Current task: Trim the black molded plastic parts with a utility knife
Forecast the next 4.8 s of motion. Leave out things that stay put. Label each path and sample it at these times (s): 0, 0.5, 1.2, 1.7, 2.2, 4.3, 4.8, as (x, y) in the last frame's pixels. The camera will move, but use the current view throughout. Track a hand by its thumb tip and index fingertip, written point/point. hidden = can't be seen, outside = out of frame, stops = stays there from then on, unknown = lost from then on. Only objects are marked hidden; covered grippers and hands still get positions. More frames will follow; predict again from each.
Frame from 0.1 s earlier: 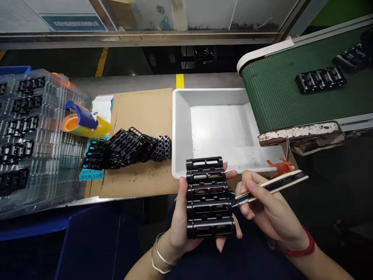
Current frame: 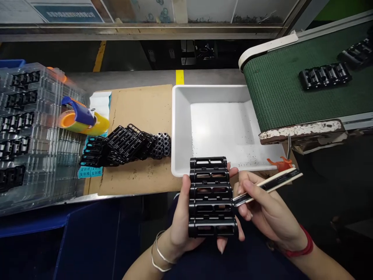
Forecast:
cream utility knife: (266, 187) (261, 185) (263, 182) (286, 215) (264, 236) hidden (309, 107)
black molded plastic part: (211, 198) (215, 197) (215, 199) (198, 189) (199, 193) (117, 146) (121, 140)
black molded plastic part: (325, 76) (325, 76) (325, 76) (325, 76) (325, 76) hidden (305, 80)
left hand: (186, 170)/(240, 168) (191, 168)/(245, 176) (194, 169)/(253, 220) (177, 177)/(221, 181) (181, 196)/(233, 207) (132, 152)/(105, 139) unknown
right hand: (242, 179)/(246, 199) (235, 179)/(238, 197) (234, 180)/(241, 201) (252, 198)/(247, 201) (237, 219)/(230, 223) unknown

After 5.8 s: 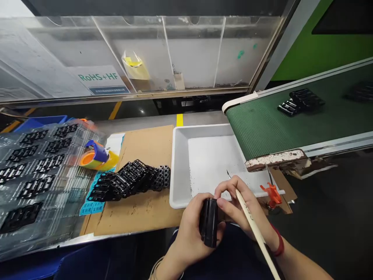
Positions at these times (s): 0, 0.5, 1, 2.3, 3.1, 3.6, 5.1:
cream utility knife: (254, 226) (278, 207) (263, 216) (271, 226) (263, 217) (254, 197) (236, 202)
black molded plastic part: (209, 222) (202, 214) (211, 242) (215, 253) (213, 251) hidden (196, 221)
left hand: (220, 222)/(215, 202) (202, 200)/(206, 193) (204, 206)/(218, 215) (208, 213)/(224, 220) (208, 210)/(226, 232) unknown
right hand: (218, 196)/(233, 198) (258, 182)/(237, 191) (232, 210)/(232, 213) (239, 224)/(238, 229) (238, 224)/(238, 229) (226, 199)/(230, 200) (211, 208)/(214, 214)

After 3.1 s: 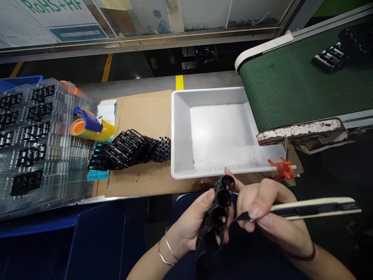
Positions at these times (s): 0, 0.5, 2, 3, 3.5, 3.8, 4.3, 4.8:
cream utility knife: (300, 210) (276, 177) (252, 183) (286, 159) (362, 43) (323, 66) (261, 187) (261, 208)
black molded plastic part: (214, 222) hidden (198, 192) hidden hidden hidden (135, 175) (135, 175)
black molded plastic part: (358, 39) (358, 39) (358, 39) (358, 39) (358, 27) (309, 42) (203, 174) (216, 201)
right hand: (256, 213)/(257, 220) (236, 176)/(241, 179) (217, 188)/(220, 194) (276, 124)/(270, 122) outside (320, 42)/(328, 43) (224, 175)/(240, 168) (214, 180)/(240, 176)

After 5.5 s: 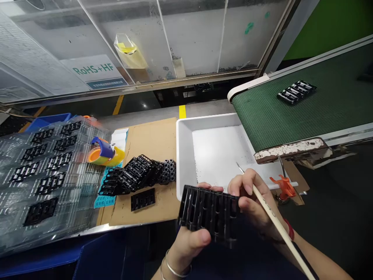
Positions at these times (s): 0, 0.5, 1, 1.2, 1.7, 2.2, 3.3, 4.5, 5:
cream utility knife: (277, 223) (299, 226) (294, 229) (292, 226) (304, 237) (299, 234) (274, 257) (290, 189) (279, 110)
black molded plastic part: (209, 215) (214, 224) (218, 233) (218, 234) (221, 238) (209, 229) (207, 227) (141, 201) (141, 201)
black molded plastic part: (297, 93) (297, 93) (297, 93) (297, 93) (297, 93) (297, 93) (297, 93) (297, 93) (280, 95)
left hand: (207, 236)/(206, 189) (218, 224)/(213, 189) (225, 234)/(217, 193) (224, 235)/(217, 194) (226, 239)/(218, 196) (229, 238)/(213, 206) (224, 228)/(213, 199) (144, 209)/(140, 192) unknown
right hand: (240, 197)/(246, 193) (249, 220)/(245, 219) (249, 226)/(245, 232) (252, 229)/(248, 236) (256, 226)/(251, 233) (257, 227)/(252, 232) (233, 230)/(224, 241) (259, 158)/(251, 155) (287, 86)/(285, 83)

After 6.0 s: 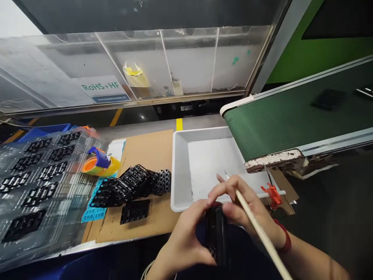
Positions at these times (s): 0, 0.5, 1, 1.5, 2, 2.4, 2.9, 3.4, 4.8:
cream utility knife: (259, 231) (278, 226) (276, 233) (275, 234) (275, 215) (270, 227) (279, 239) (277, 237) (276, 214)
black molded plastic part: (216, 233) (215, 244) (215, 245) (215, 246) (190, 217) (197, 223) (207, 230) (206, 233) (199, 223)
left hand: (235, 274)/(222, 210) (240, 276)/(222, 213) outside/(222, 215) outside/(222, 217) (171, 236)/(184, 195) unknown
right hand: (228, 199)/(233, 202) (239, 215)/(239, 218) (236, 221)/(238, 225) (235, 227)/(236, 232) (248, 202)/(251, 207) (236, 209)/(240, 212) (240, 213)/(243, 215) (239, 215)/(244, 220) (251, 196)/(251, 200)

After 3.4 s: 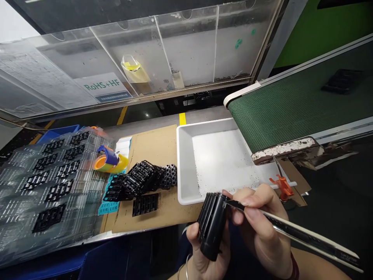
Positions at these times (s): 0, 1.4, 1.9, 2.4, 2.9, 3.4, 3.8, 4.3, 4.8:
cream utility knife: (290, 231) (289, 206) (258, 196) (243, 197) (245, 197) (247, 197) (257, 235) (252, 249) (257, 244)
black molded plastic part: (213, 225) (207, 216) (199, 209) (207, 212) (209, 213) (211, 215) (194, 207) (195, 212) (196, 211)
left hand: (192, 221)/(224, 208) (193, 246)/(205, 197) (180, 193)/(216, 189) (190, 192)/(232, 201) (193, 191)/(236, 211) (194, 192)/(236, 212) (177, 204)/(214, 198) (181, 218)/(223, 214) (181, 214)/(227, 227)
right hand: (247, 207)/(252, 213) (260, 188)/(260, 191) (233, 193)/(239, 205) (222, 196)/(229, 213) (224, 197)/(234, 216) (226, 195)/(235, 214) (240, 226)/(233, 222) (229, 236)/(219, 231) (232, 230)/(225, 230)

